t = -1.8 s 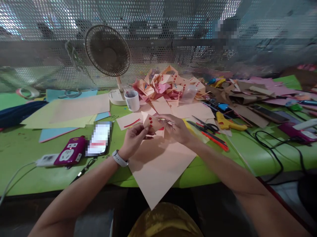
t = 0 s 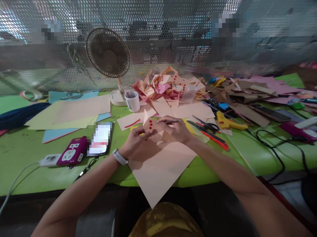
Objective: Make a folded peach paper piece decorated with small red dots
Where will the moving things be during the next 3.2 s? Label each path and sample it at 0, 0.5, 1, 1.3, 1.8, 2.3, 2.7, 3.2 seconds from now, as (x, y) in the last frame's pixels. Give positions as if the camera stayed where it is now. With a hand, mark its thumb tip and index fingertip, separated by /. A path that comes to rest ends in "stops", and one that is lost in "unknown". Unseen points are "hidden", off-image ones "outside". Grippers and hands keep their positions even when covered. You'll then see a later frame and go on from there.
folded peach paper with red dots: (153, 126) (137, 115) (141, 114) (146, 117) (146, 118) (143, 121) (143, 119) (146, 125)
metal tweezers: (168, 121) (220, 91) (214, 90) (173, 118) (174, 121) (166, 118) (159, 119) (203, 87)
left hand: (155, 131)/(154, 133) (137, 115)/(136, 118) (135, 115)/(134, 118) (139, 118)/(139, 120) (137, 118)/(138, 118) (140, 119)/(143, 121) (143, 122)/(145, 126) (138, 119)/(141, 121)
right hand: (158, 124)/(157, 125) (209, 86)/(208, 87) (205, 90)/(197, 88) (164, 118)/(163, 115) (163, 119)/(163, 124) (153, 120)/(156, 119) (147, 115)/(150, 120) (197, 88)/(194, 100)

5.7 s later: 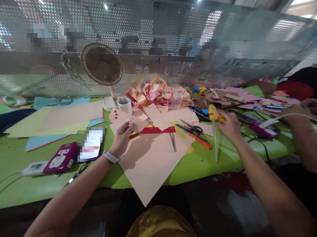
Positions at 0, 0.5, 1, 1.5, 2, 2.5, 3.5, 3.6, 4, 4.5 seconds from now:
yellow hot glue gun: (215, 115) (163, 114) (160, 120) (157, 126) stops
left hand: (136, 124)/(136, 122) (137, 125)/(139, 127) (140, 127)/(143, 127) (140, 127)/(143, 126) (140, 127)/(143, 126) (141, 127)/(142, 125) (141, 128)/(140, 123) stops
right hand: (215, 122)/(215, 116) (160, 125)/(160, 121) unknown

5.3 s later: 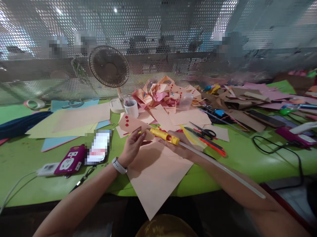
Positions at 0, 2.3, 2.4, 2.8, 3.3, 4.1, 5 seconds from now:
metal tweezers: hidden (183, 145) (183, 145) (182, 143) (191, 135) (177, 117) (173, 120)
yellow hot glue gun: (164, 136) (225, 125) (225, 126) (225, 129) stops
left hand: (147, 133)/(146, 128) (147, 131)/(147, 126) (147, 131)/(147, 125) (143, 129)/(142, 124) (141, 128)/(140, 123) (140, 128)/(139, 124) (140, 128)/(138, 126)
right hand: (163, 142)/(170, 144) (225, 127)/(228, 123) unknown

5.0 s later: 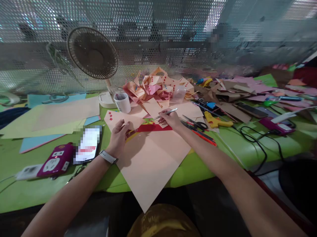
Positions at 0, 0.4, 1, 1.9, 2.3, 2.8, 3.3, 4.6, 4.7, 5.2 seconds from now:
folded peach paper with red dots: (123, 121) (123, 121) (123, 121) (126, 121) (127, 122) stops
metal tweezers: (166, 114) (165, 114) (164, 115) (168, 111) (165, 114) (164, 116) (164, 118) (162, 122) (163, 121) (164, 120)
small red paper dot: hidden hidden hidden (149, 118) (145, 120) (141, 121) (140, 122) (139, 125) stops
left hand: (132, 123)/(130, 121) (132, 123)/(130, 121) (133, 123)/(130, 122) (135, 125)/(132, 122) (139, 127)/(136, 122) (142, 130)/(141, 124) (142, 130)/(142, 124) (140, 127)/(141, 130) stops
right hand: (159, 113)/(161, 113) (159, 113)/(161, 113) (158, 113)/(160, 113) (161, 108)/(164, 109) (157, 111)/(160, 109) (155, 113)/(157, 112) (155, 114)/(158, 113) stops

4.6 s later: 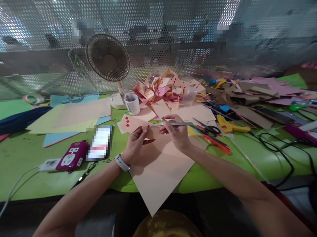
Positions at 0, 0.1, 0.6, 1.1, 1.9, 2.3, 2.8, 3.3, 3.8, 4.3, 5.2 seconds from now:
metal tweezers: (173, 124) (173, 124) (175, 123) (175, 123) (173, 123) (174, 123) (177, 121) (175, 122) (175, 122) (174, 122) (167, 134)
left hand: (149, 128)/(150, 131) (150, 128)/(150, 132) (150, 129)/(150, 133) (151, 130)/(152, 132) (150, 130)/(152, 130) (151, 130)/(153, 130) (151, 130)/(152, 132) (152, 131)/(152, 133) (152, 131)/(153, 132) (152, 130)/(153, 131) (154, 133)/(154, 134)
right hand: (163, 119)/(165, 119) (163, 119)/(164, 119) (165, 118)/(166, 117) (165, 118)/(167, 117) (164, 119)/(165, 117) (163, 119)/(165, 117) (167, 116)/(168, 116) (165, 118)/(166, 117) (164, 119)/(166, 116) (164, 120)/(166, 116) (153, 130)/(153, 130)

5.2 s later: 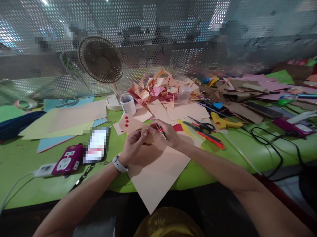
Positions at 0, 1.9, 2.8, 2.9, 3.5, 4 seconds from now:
metal tweezers: (161, 132) (167, 116) stops
yellow hot glue gun: (222, 122) (222, 122) (157, 121) (156, 126) (154, 129) (154, 129)
left hand: (149, 133)/(150, 133) (145, 129)/(144, 128) (144, 129)/(141, 128) (144, 130)/(140, 131) (144, 130)/(143, 126) (145, 130)/(143, 126)
right hand: (148, 129)/(149, 129) (234, 127)/(226, 120) (159, 131)/(160, 130) (157, 136)/(159, 136) (155, 139)/(158, 139) (155, 140)/(158, 140)

